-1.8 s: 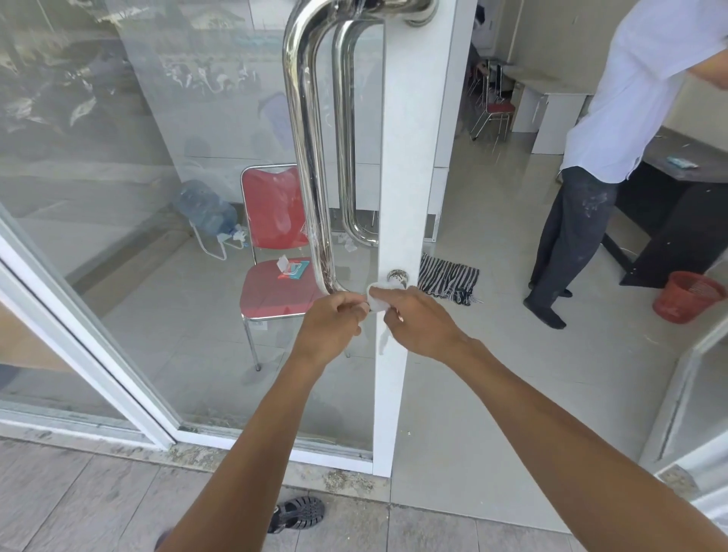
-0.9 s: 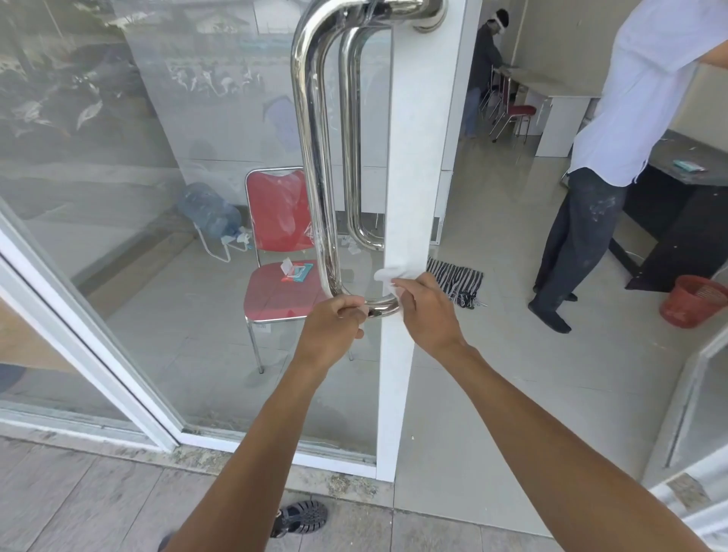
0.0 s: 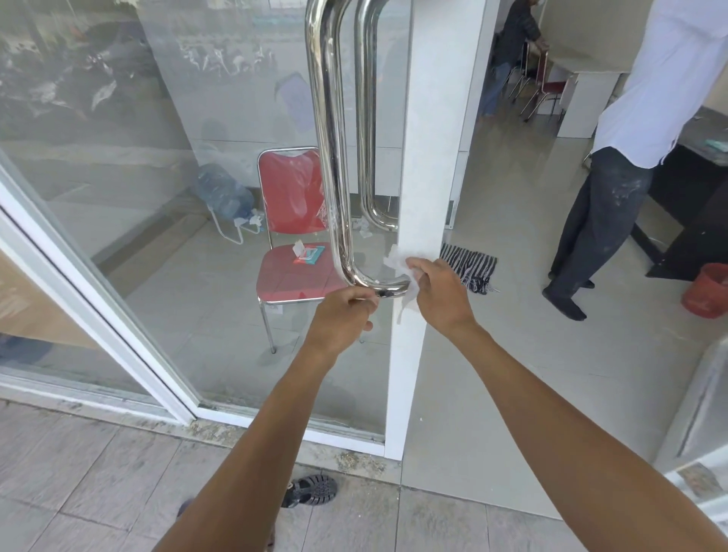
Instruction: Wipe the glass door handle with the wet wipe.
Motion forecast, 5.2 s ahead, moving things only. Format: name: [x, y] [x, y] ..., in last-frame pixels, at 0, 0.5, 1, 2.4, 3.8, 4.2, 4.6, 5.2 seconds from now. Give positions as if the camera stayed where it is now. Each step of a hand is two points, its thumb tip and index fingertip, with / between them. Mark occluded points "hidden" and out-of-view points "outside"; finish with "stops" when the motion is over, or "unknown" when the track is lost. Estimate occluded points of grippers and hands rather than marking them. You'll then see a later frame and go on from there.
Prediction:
white wet wipe: [403, 271] [368, 293] [377, 278] [408, 271] [355, 238] [354, 256] [352, 187] [321, 223]
left hand: [372, 300]/[380, 295] [360, 294]/[365, 298] [359, 294]/[365, 293] [349, 292]/[353, 287] [326, 269]/[329, 262] [321, 270]/[326, 260] [318, 237]/[322, 227] [314, 238]/[328, 242]
right hand: [423, 275]/[407, 261] [382, 293]/[371, 279] [397, 298]/[386, 283] [436, 287]/[418, 270] [339, 238]/[353, 230] [341, 257]/[355, 246] [338, 188]/[350, 185] [338, 239]/[329, 233]

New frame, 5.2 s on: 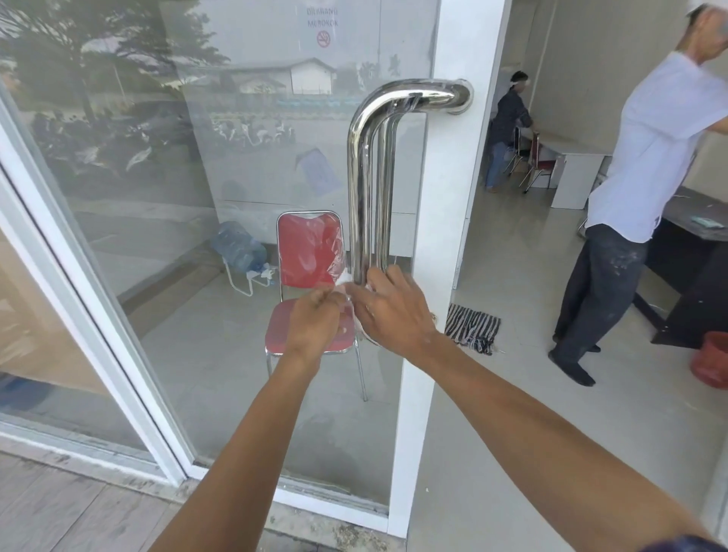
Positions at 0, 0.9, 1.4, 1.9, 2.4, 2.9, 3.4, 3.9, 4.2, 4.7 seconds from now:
white wet wipe: [346, 281] [376, 306] [380, 315] [384, 323] [387, 331] [376, 241] [346, 270] [353, 270] [357, 258] [356, 242]
left hand: [340, 294]/[352, 297] [343, 293]/[350, 292] [342, 301]/[365, 313] [349, 306]/[368, 314] [354, 308]/[375, 323] [345, 261]/[357, 261] [344, 248]/[352, 246] [355, 278]/[349, 264] [365, 261]/[343, 234] [370, 243]/[362, 228]
right hand: [360, 295]/[352, 290] [381, 302]/[361, 309] [377, 313]/[354, 304] [433, 319]/[407, 321] [402, 337]/[380, 325] [381, 256]/[368, 234] [376, 247]/[351, 256] [377, 254]/[371, 252] [379, 255]/[378, 251] [371, 231]/[371, 224]

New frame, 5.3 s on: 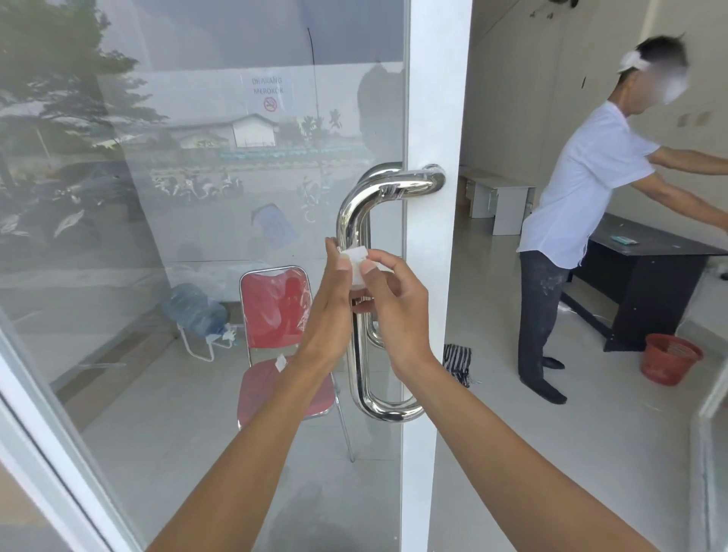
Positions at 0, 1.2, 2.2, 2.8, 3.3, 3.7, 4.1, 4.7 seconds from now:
white wet wipe: [356, 265] hidden [390, 172] [391, 180] [407, 172] [433, 173] [435, 169] [418, 170]
left hand: [348, 251]/[331, 228] [317, 203]/[339, 190] [320, 178]/[347, 174] [338, 167]/[368, 164] [385, 159]/[411, 147] [392, 178]/[395, 157] [402, 183]/[396, 161] [402, 192]/[384, 160]
right hand: [366, 266]/[364, 256] [354, 202]/[345, 197] [400, 166]/[389, 171] [405, 190]/[398, 193] [424, 168]/[400, 162] [452, 174]/[426, 155] [456, 169]/[428, 156] [440, 172]/[411, 165]

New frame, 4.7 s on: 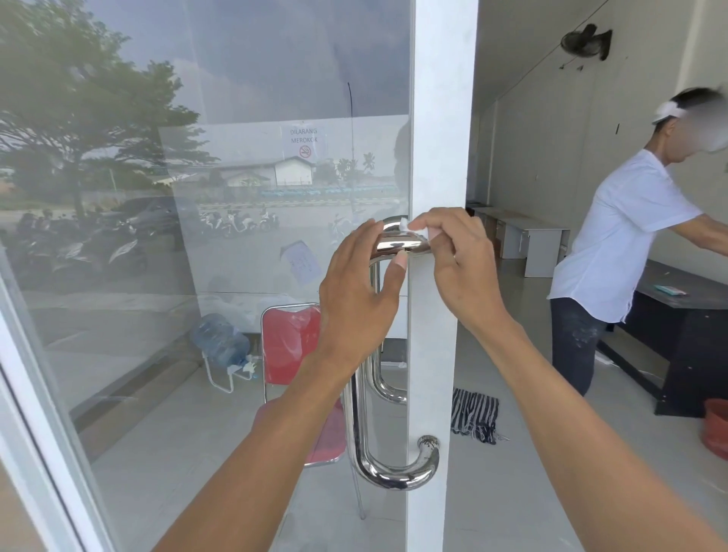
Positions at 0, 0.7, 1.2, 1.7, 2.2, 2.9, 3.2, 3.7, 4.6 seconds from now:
white wet wipe: [419, 231] [393, 273] [343, 297] [335, 283] [324, 332] [332, 326] [340, 325] [362, 285] [368, 252]
left hand: [399, 254]/[383, 221] [337, 264]/[364, 277] [317, 271]/[342, 278] [304, 287]/[323, 281] [317, 303]/[332, 308] [302, 317]/[310, 324] [298, 311]/[312, 311] [307, 278]/[328, 277] [362, 260]/[354, 226]
right hand: [441, 233]/[411, 226] [398, 277]/[398, 263] [353, 300]/[355, 290] [358, 261]/[339, 266] [341, 308]/[328, 315] [352, 312]/[355, 322] [378, 299]/[373, 301] [402, 250]/[405, 252] [386, 225]/[387, 236]

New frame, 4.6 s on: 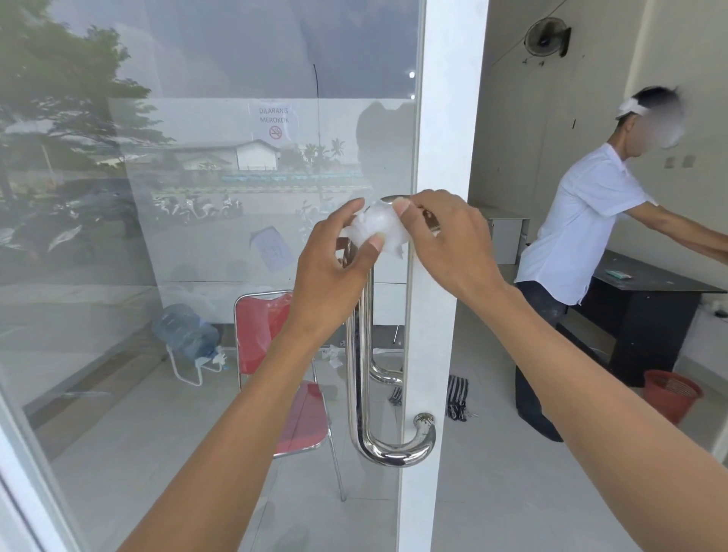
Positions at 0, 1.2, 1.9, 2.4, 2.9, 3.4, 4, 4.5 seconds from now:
white wet wipe: [379, 228] [356, 247] [344, 260] [337, 274] [360, 324] [378, 364] [376, 417] [371, 418]
left hand: [375, 236]/[365, 201] [307, 264]/[325, 258] [304, 280]/[327, 280] [307, 278]/[326, 275] [309, 300]/[329, 300] [292, 339]/[315, 339] [313, 369]/[330, 368] [334, 367]/[353, 376]
right hand: [401, 199]/[396, 212] [351, 265]/[349, 261] [358, 253]/[353, 238] [340, 269]/[356, 258] [336, 300]/[363, 287] [357, 407]/[365, 400] [389, 421]/[369, 418] [374, 416]/[364, 438]

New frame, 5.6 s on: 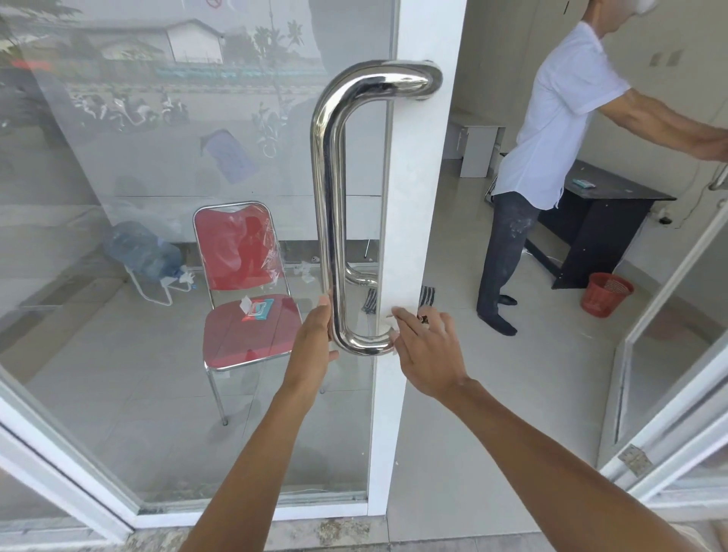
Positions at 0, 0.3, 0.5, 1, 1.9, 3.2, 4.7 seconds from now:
white wet wipe: [395, 324] [397, 322] [403, 323] [399, 333] [387, 350] [349, 332] [339, 251]
left hand: [324, 299]/[340, 296] [334, 293]/[342, 298] [337, 296]/[341, 299] [353, 318]/[346, 317] [357, 321]/[347, 324] [327, 338]/[330, 321] [303, 270]/[322, 269]
right hand: [401, 332]/[400, 324] [399, 344]/[393, 321] [406, 336]/[403, 316] [394, 320]/[389, 326] [389, 323]/[379, 342] [348, 342]/[348, 347] [317, 245]/[327, 252]

